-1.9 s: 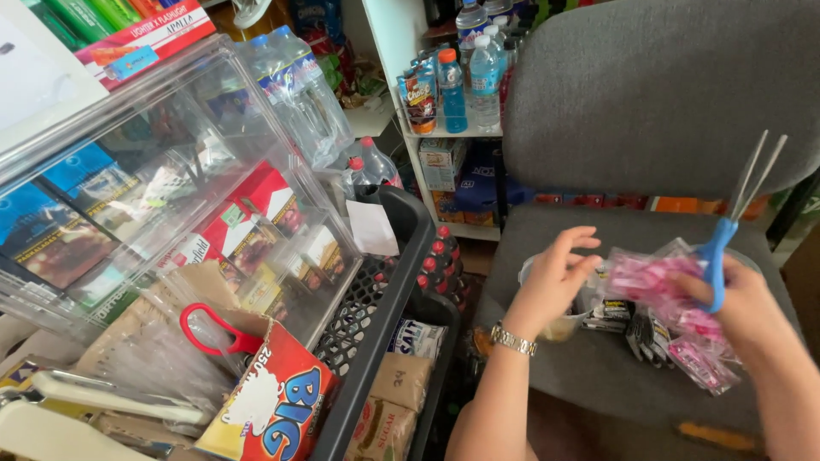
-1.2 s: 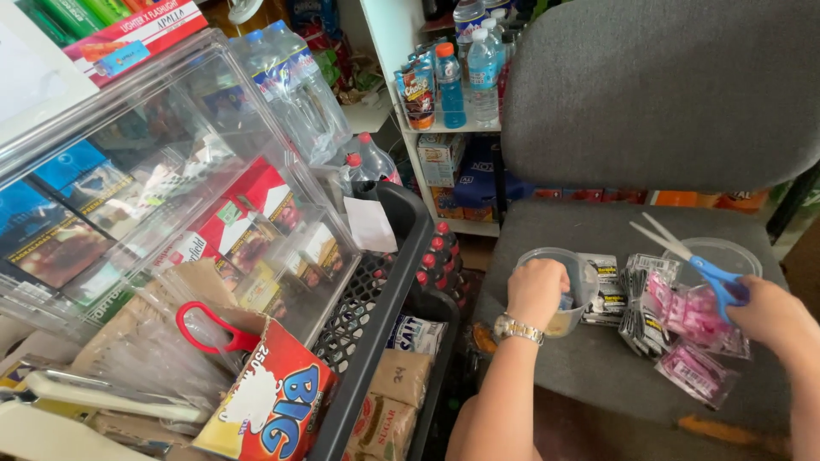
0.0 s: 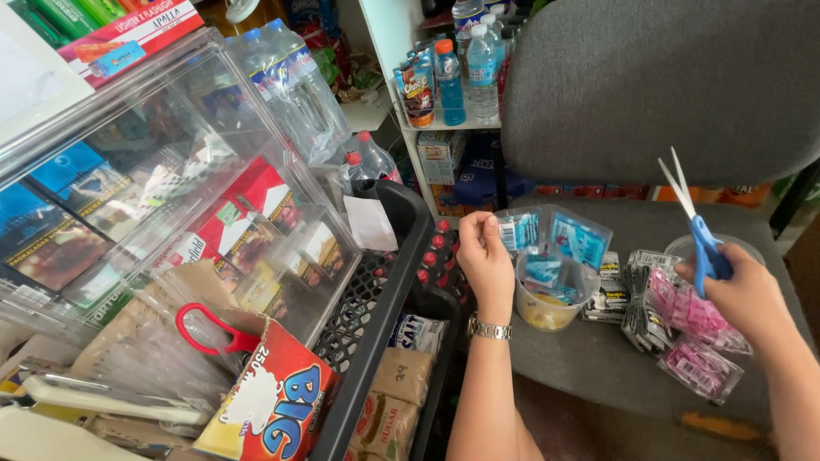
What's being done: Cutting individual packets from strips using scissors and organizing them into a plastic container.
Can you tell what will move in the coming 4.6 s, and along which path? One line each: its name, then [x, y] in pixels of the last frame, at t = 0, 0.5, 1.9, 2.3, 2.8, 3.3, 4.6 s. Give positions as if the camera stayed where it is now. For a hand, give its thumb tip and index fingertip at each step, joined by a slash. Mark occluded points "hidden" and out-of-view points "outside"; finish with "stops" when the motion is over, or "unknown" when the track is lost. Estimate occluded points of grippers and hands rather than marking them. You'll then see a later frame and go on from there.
blue-handled scissors: [698, 228] [669, 227] [648, 238] [662, 237] [717, 214] [678, 301] [652, 302]
strip of blue packets: [564, 241] [588, 274] [597, 306] [600, 320] [607, 277] [565, 286] [573, 285]
left hand: [490, 221]/[495, 220] [540, 223]/[543, 227] [570, 228]/[568, 221] [589, 233]/[573, 221] [616, 281]/[624, 225] [573, 271]/[584, 227] [585, 280]/[592, 236]
right hand: [676, 270]/[695, 274] [651, 285]/[601, 260] [604, 292]/[605, 285] [612, 285]/[621, 280] [667, 256]/[672, 247] [711, 350]/[679, 320] [684, 345]/[658, 338]

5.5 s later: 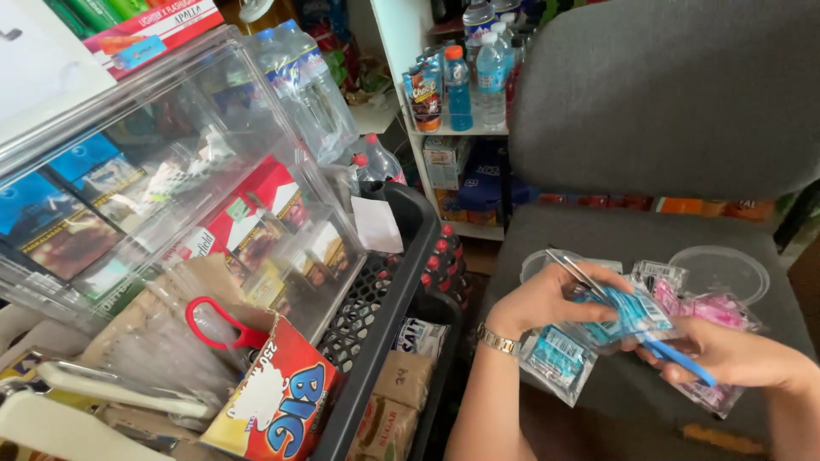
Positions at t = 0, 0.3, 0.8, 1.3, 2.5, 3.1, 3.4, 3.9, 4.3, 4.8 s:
blue-handled scissors: [634, 327] [621, 304] [663, 258] [744, 239] [722, 230] [734, 226] [684, 258] [633, 305] stops
strip of blue packets: [592, 327] [599, 315] [584, 283] [605, 296] [589, 302] [647, 270] [578, 243] [578, 257] [582, 260] [575, 258]
left hand: [612, 311]/[628, 286] [614, 305]/[629, 273] [597, 269]/[592, 225] [621, 283]/[626, 238] [593, 253]/[575, 258] [626, 288]/[637, 249] [559, 258]/[562, 216] [552, 270]/[568, 227] [558, 275]/[577, 231] [556, 276]/[570, 231]
right hand: [652, 370]/[623, 356] [644, 355]/[643, 359] [654, 318]/[629, 283] [657, 273]/[665, 268] [671, 272]/[667, 270] [675, 261]/[687, 269] [681, 304]/[666, 282] [649, 349]/[629, 328] [649, 348]/[630, 331] [653, 347]/[639, 339]

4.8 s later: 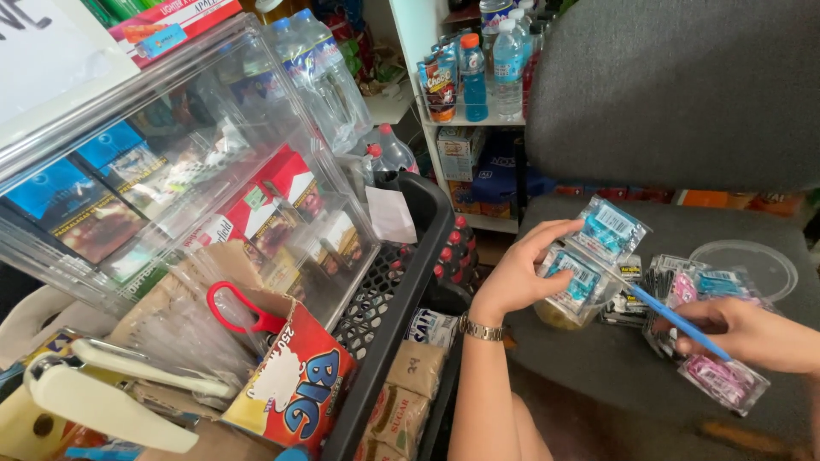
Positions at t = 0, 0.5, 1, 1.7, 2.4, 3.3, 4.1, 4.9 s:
blue-handled scissors: [647, 300] [642, 309] [644, 304] [771, 244] [785, 231] [736, 247] [638, 284] [686, 231]
strip of blue packets: [591, 254] [607, 281] [625, 300] [619, 277] [663, 271] [727, 302] [732, 293] [732, 293]
strip of blue packets: hidden hidden hidden hidden hidden [589, 276] [577, 265] [605, 245]
left hand: [569, 271]/[585, 225] [588, 292]/[606, 249] [609, 306]/[633, 270] [596, 287]/[611, 251] [634, 266]/[635, 259] [595, 278]/[575, 239] [547, 216]/[538, 203] [594, 243]/[587, 211]
right hand: [670, 346]/[656, 337] [676, 361]/[647, 357] [685, 357]/[659, 365] [744, 291]/[696, 274] [704, 262]/[717, 257] [726, 285]/[756, 276] [605, 317]/[608, 308] [655, 286]/[650, 271]

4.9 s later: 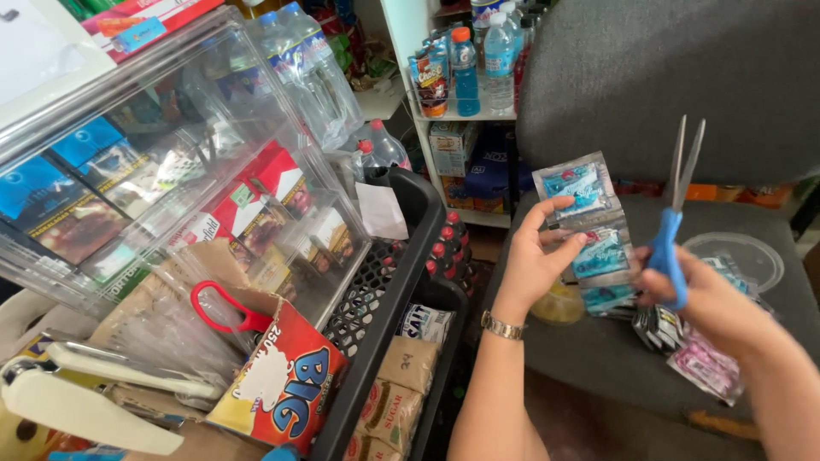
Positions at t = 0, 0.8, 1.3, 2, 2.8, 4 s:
blue-handled scissors: [670, 223] [668, 282] [642, 300] [643, 309] [640, 310] [709, 225]
strip of blue packets: [591, 237] [551, 250] [573, 269] [574, 274] [584, 286] [603, 320]
left hand: [580, 236]/[573, 204] [541, 247]/[555, 213] [564, 276]/[586, 240] [564, 282]/[590, 246] [578, 292]/[600, 260] [616, 309]/[638, 261]
right hand: [640, 277]/[636, 263] [687, 331]/[663, 306] [672, 345]/[658, 327] [683, 354]/[670, 337] [683, 354]/[666, 347] [673, 277]/[666, 266]

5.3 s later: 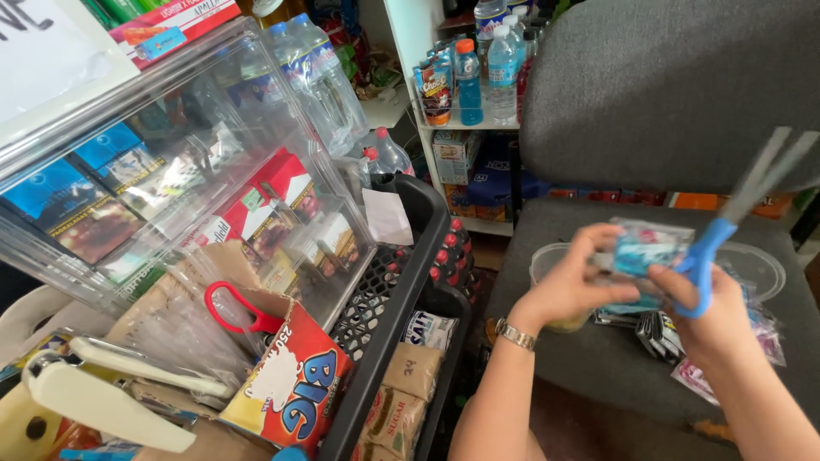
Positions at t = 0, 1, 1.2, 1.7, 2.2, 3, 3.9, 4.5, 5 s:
blue-handled scissors: [719, 232] [663, 302] [659, 310] [656, 309] [644, 307] [654, 306] [636, 291] [705, 229] [706, 234]
strip of blue packets: [628, 289] [569, 248] [563, 245] [583, 261] [590, 266] [591, 272] [606, 287] [634, 284] [637, 271]
single blue packet: [651, 248] [712, 288] [712, 288] [712, 288] [712, 288] [712, 288] [712, 288] hidden hidden
left hand: [625, 284]/[618, 237] [566, 263]/[572, 223] [557, 264]/[566, 227] [568, 276]/[585, 238] [577, 285]/[599, 248] [583, 284]/[590, 240] [614, 302]/[630, 259] [630, 300]/[643, 260] [613, 252]/[619, 236]
right hand: [644, 273]/[653, 269] [667, 341]/[656, 319] [672, 352]/[662, 338] [668, 351]/[669, 349] [656, 349]/[652, 345] [669, 352]/[677, 359] [645, 333]/[638, 329] [670, 264]/[669, 266] [659, 271]/[677, 276]

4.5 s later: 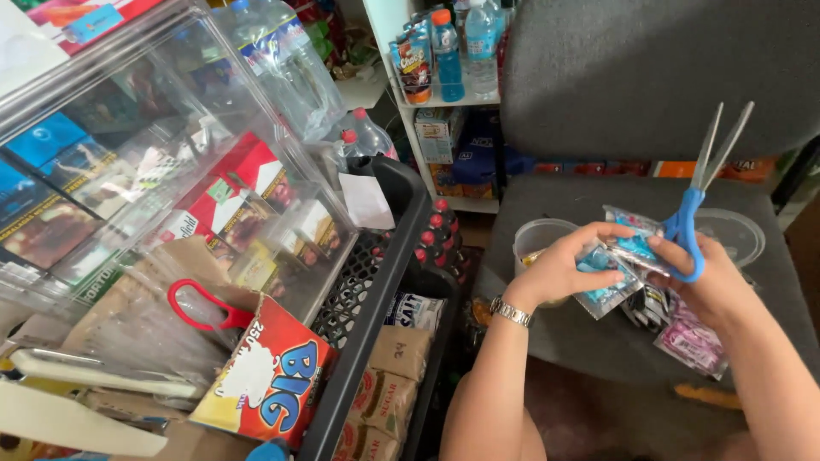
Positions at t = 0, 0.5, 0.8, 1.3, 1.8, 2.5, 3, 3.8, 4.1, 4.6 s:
blue-handled scissors: [692, 200] [692, 205] [799, 217] [742, 214] [716, 213] [743, 198] [625, 232] [746, 201] [701, 205] [661, 280]
strip of blue packets: [620, 260] [622, 246] [719, 239] [699, 268] stops
strip of yellow packets: [532, 260] [532, 260] [532, 260] [561, 286] [575, 277] [551, 249] [544, 297] [641, 242] [615, 239] [581, 244]
left hand: [617, 276]/[630, 235] [599, 228]/[605, 211] [548, 214]/[548, 195] [563, 252]/[564, 250] [565, 259]/[561, 253] [478, 216]/[485, 214] [529, 208]/[543, 212] [629, 255]/[627, 211] [598, 244]/[602, 203] [570, 257]/[581, 208]
right hand: [657, 237]/[656, 239] [646, 245]/[664, 249] [727, 238]/[744, 238] [732, 255]/[752, 246] [705, 243]/[729, 258] [693, 228]/[706, 222] [588, 272]/[584, 256] [658, 237]/[671, 233] [661, 254]/[660, 235] [672, 328]/[651, 303]

